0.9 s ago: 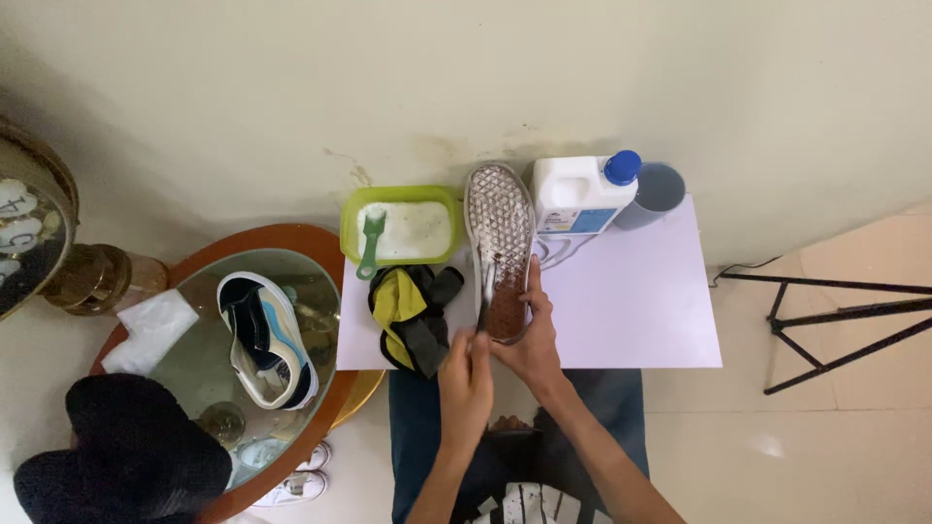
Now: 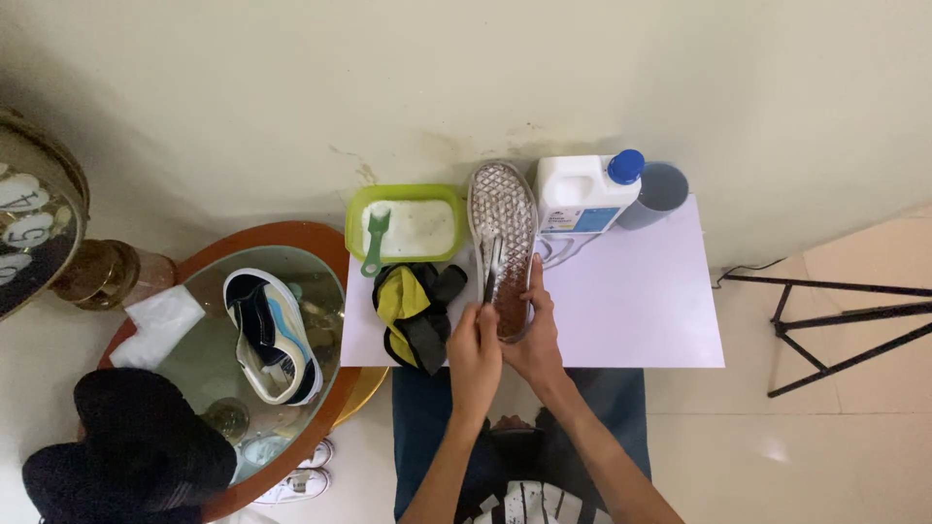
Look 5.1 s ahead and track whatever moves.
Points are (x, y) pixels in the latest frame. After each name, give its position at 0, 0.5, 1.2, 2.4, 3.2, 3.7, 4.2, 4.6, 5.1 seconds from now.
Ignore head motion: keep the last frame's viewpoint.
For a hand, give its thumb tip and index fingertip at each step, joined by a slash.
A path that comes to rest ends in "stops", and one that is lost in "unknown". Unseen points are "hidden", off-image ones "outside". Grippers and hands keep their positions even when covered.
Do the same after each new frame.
black and white toothbrush: (491, 277) (494, 346) (501, 342) (426, 241) (502, 342) (509, 338) (508, 300) (495, 299) (481, 344)
left hand: (485, 310)/(496, 329) (490, 385)/(493, 410) (495, 380)/(495, 412) (407, 257)/(428, 281) (495, 374)/(493, 412) (506, 377)/(508, 412) (506, 336)/(529, 346) (491, 331)/(493, 371) (475, 385)/(479, 422)
right hand: (479, 329)/(518, 300) (478, 328)/(523, 300) (478, 329)/(539, 258) stops

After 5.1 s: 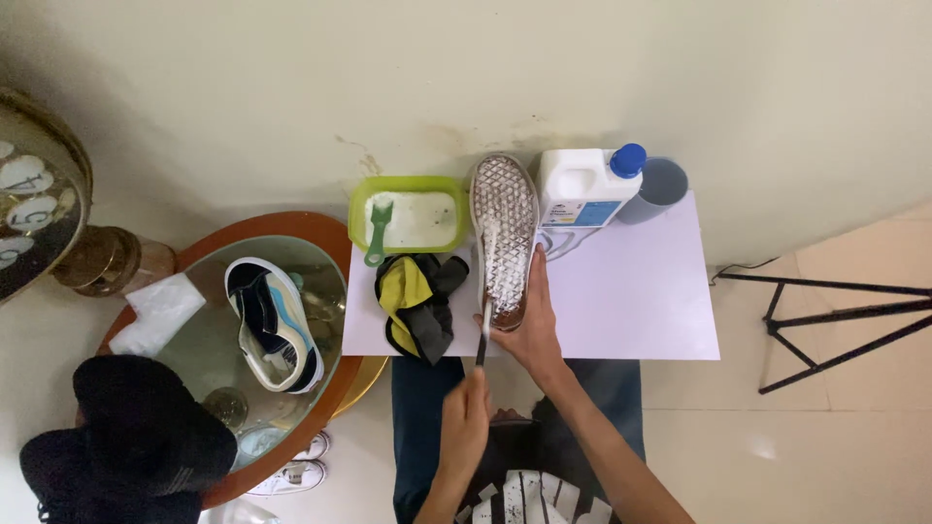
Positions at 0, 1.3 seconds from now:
black and white toothbrush: (484, 333) (483, 258)
left hand: (478, 374)/(481, 410) (475, 278)/(487, 321)

